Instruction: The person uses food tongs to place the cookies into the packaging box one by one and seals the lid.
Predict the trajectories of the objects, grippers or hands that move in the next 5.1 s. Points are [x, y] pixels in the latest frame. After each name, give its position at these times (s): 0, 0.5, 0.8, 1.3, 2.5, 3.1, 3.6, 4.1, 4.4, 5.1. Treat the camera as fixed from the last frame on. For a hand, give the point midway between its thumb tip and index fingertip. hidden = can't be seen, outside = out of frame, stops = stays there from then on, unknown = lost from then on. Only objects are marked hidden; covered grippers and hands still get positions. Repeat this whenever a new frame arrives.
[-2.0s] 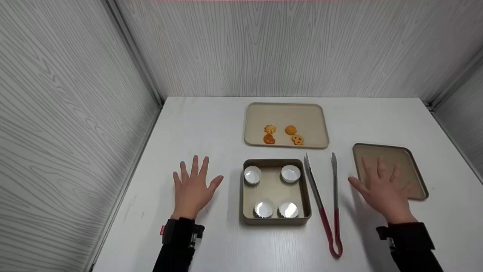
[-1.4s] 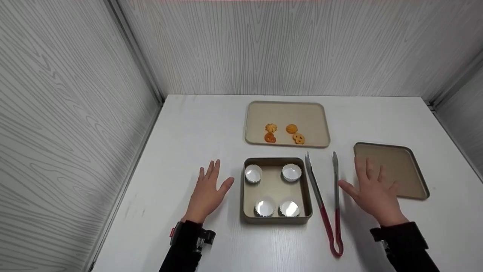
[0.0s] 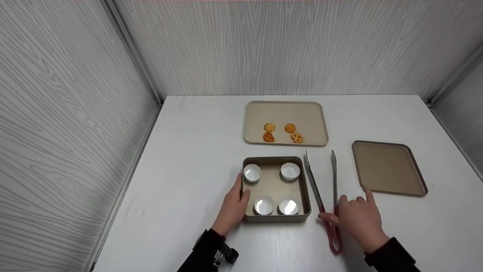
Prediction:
metal tongs with red handles: [326, 200] [325, 200] [324, 200] [326, 197] [345, 181] [340, 167] [334, 161] [329, 155] [327, 152] [330, 149]
right hand: [330, 211] [327, 213] [326, 213] [332, 210] [352, 196] [347, 180] [341, 170] [334, 163] [333, 161] [335, 158]

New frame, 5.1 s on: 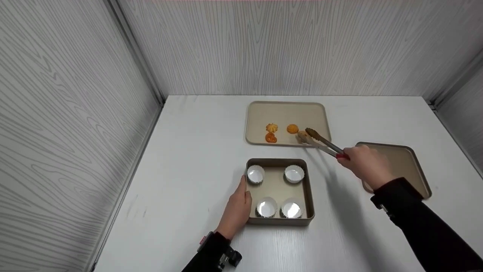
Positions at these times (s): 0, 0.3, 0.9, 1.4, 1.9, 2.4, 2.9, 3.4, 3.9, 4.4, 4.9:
metal tongs with red handles: [334, 151] [334, 151] [333, 153] [333, 154] [333, 155] [334, 157] [336, 159] [337, 161] [335, 168] [336, 178] [338, 188]
pretzel-shaped cookie with holes: [303, 136] [303, 136] [303, 136] [304, 136] [304, 135] [304, 136] [304, 134] [302, 134] [296, 138] [294, 146] [293, 158]
right hand: [339, 160] [340, 161] [338, 163] [339, 164] [338, 163] [341, 165] [343, 166] [344, 168] [342, 174] [343, 182] [346, 192]

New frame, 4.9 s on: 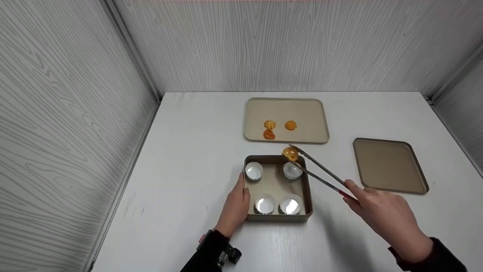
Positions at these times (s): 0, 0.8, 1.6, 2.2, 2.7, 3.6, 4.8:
metal tongs with red handles: [336, 184] [334, 190] [333, 190] [333, 190] [333, 181] [333, 158] [324, 149]
pretzel-shaped cookie with holes: [291, 154] [291, 167] [291, 168] [291, 171] stops
right hand: [344, 188] [346, 194] [343, 192] [343, 190] [342, 184] [343, 169] [330, 158]

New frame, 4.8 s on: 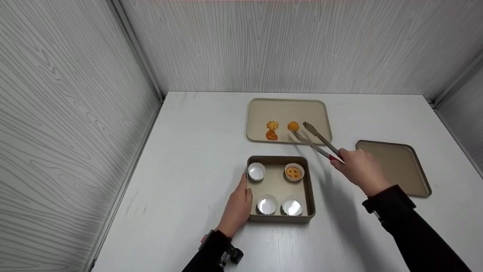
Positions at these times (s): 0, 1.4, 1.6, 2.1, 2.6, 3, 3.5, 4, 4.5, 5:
metal tongs with red handles: [328, 150] [319, 142] [319, 142] [320, 141] [323, 143] [324, 146] [324, 149] [324, 152] [320, 158] [314, 165]
round golden cookie: [294, 126] [293, 126] [293, 126] [295, 124] [296, 123] [297, 122] [295, 122] [292, 123] [286, 127] [275, 136]
right hand: [333, 159] [322, 149] [322, 149] [325, 150] [327, 151] [329, 155] [330, 160] [331, 162] [328, 166] [320, 172]

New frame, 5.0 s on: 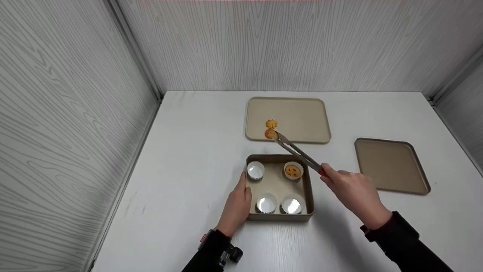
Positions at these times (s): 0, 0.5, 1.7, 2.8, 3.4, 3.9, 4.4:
metal tongs with red handles: [312, 164] [305, 169] [301, 181] [299, 183] [299, 183] [299, 184] [299, 187]
round golden cookie: [273, 134] [265, 142] [257, 159] [257, 163] [259, 166] [257, 168] [257, 171]
right hand: [319, 170] [315, 177] [311, 187] [310, 188] stops

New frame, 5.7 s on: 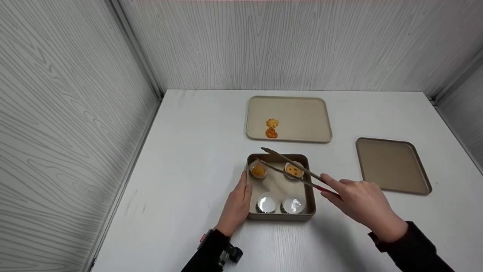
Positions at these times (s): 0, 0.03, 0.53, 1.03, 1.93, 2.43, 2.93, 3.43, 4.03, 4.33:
metal tongs with red handles: [306, 177] [307, 177] [316, 159] [317, 147] [311, 139] [306, 138] [304, 135] [301, 133] [304, 132] [308, 132]
right hand: [319, 183] [320, 182] [325, 165] [326, 155] [316, 147] [311, 143] [309, 142] [305, 140] [308, 138] [312, 138]

